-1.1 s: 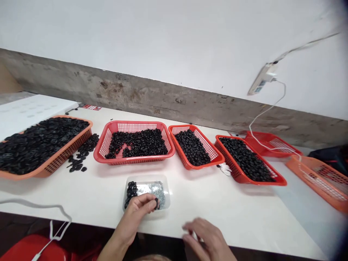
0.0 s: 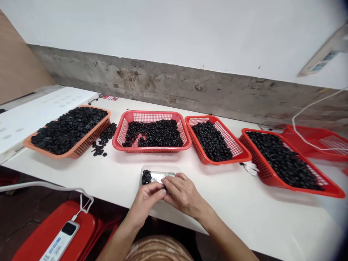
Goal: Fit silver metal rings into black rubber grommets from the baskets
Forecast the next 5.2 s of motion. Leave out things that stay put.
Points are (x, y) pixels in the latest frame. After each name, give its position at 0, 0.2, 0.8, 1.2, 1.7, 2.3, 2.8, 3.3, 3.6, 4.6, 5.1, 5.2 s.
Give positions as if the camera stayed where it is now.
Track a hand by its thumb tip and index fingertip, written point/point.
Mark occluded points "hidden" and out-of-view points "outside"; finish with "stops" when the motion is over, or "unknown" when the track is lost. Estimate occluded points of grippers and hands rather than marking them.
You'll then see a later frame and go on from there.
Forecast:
black rubber grommet: (165, 189) (167, 190) (167, 191) (167, 190) (168, 192) (166, 192) (167, 197) (168, 197) (168, 194) (164, 189) stops
left hand: (167, 189)/(171, 190) (169, 190)/(171, 192) (167, 189)/(169, 195) (166, 189)/(167, 195) (166, 189)/(167, 196) (165, 188)/(171, 192) (165, 193)/(167, 197) (167, 195)/(173, 196) (168, 193)/(171, 195) (165, 188)/(167, 195) (165, 189)/(168, 194) (165, 189)/(168, 193)
right hand: (162, 192)/(161, 183) (163, 193)/(162, 185) (163, 194)/(160, 184) (164, 195)/(162, 183) (164, 194)/(162, 185) (164, 197)/(165, 185) (164, 204)/(164, 189) (168, 200)/(164, 190) (166, 197)/(161, 188) (165, 195)/(159, 183) stops

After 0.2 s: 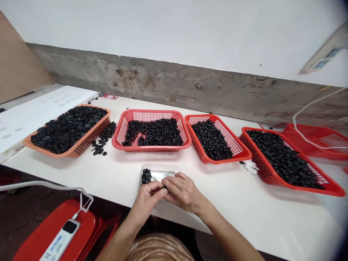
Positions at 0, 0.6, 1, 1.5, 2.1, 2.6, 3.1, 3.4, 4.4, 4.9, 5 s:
black rubber grommet: (166, 189) (166, 190) (167, 188) (167, 191) (166, 191) (166, 196) (167, 196) (168, 193) (163, 188) stops
right hand: (163, 192)/(161, 184) (162, 193)/(159, 182) (163, 194)/(161, 182) (164, 193)/(162, 184) (164, 196)/(164, 184) (163, 203)/(163, 188) (168, 199)/(163, 189) (165, 196)/(160, 187) (164, 193)/(158, 182) stops

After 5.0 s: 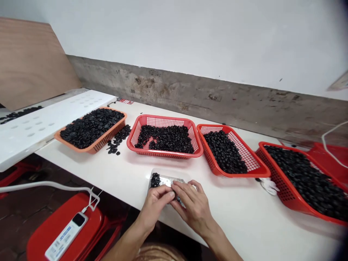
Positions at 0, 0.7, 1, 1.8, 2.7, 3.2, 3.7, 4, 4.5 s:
black rubber grommet: (175, 194) (174, 195) (175, 193) (176, 197) (174, 197) (174, 197) (173, 199) (176, 198) (177, 201)

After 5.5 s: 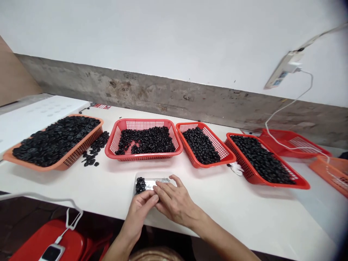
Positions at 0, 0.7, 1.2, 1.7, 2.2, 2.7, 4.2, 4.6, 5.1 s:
left hand: (159, 194)/(164, 194) (161, 198)/(168, 200) (121, 177)/(122, 175) (117, 177)/(119, 174) (114, 183)/(121, 178) (116, 179)/(120, 174) (117, 178)/(120, 174) (117, 179)/(121, 175) (115, 182)/(121, 176)
right hand: (156, 200)/(153, 188) (160, 204)/(155, 194) (196, 158)/(201, 146) (204, 189)/(201, 190) (198, 190)/(196, 192) (196, 191)/(196, 195) (196, 189)/(195, 194) (193, 190)/(195, 196) (193, 191)/(195, 196)

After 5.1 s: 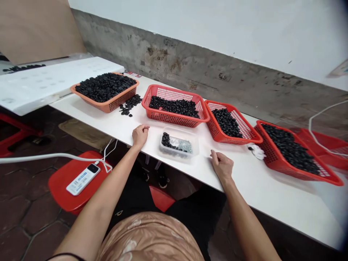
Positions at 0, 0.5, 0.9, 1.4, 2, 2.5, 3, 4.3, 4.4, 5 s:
black rubber grommet: hidden hidden hidden hidden hidden (184, 123) (175, 127) (177, 129) (177, 128) (181, 130)
left hand: (146, 130)/(150, 128) (148, 127)/(147, 127) (147, 128)/(148, 129) (149, 129)/(151, 130) (150, 129)/(152, 129) (184, 124)/(187, 119) (176, 127)/(174, 125) (179, 128)/(177, 128) (179, 127)/(178, 127) (182, 129)/(182, 128)
right hand: (213, 152)/(212, 159) (219, 152)/(214, 157) (221, 151)/(217, 152) (175, 137)/(168, 137) (175, 140)/(170, 141) (185, 118)/(185, 128) (182, 137)/(181, 140) (181, 141)/(179, 146) (180, 141)/(179, 146) (187, 129)/(186, 129)

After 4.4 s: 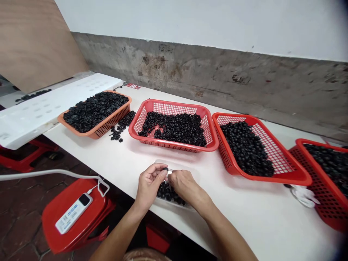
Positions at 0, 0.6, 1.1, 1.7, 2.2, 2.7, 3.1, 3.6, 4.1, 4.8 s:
black rubber grommet: (165, 170) (169, 173) (167, 175) (166, 173) (167, 174) (166, 180) (157, 173) (182, 157) (192, 145) (189, 144)
small silver metal ring: hidden hidden hidden hidden hidden hidden hidden (192, 153) (194, 144) (190, 143)
left hand: (167, 170)/(167, 167) (170, 174)/(172, 169) (168, 171)/(169, 173) (166, 171)/(167, 168) (168, 175)/(167, 169) (165, 180)/(166, 171) (157, 170)/(157, 169) (183, 155)/(185, 155) (194, 144)/(192, 148) (189, 143)/(190, 149)
right hand: (175, 179)/(173, 183) (178, 171)/(177, 172) (173, 172)/(171, 175) (174, 172)/(170, 172) (170, 175)/(171, 175) (169, 176)/(171, 174) (172, 182)/(170, 186) (192, 155)/(190, 155) (196, 146)/(188, 140) (194, 144)/(185, 142)

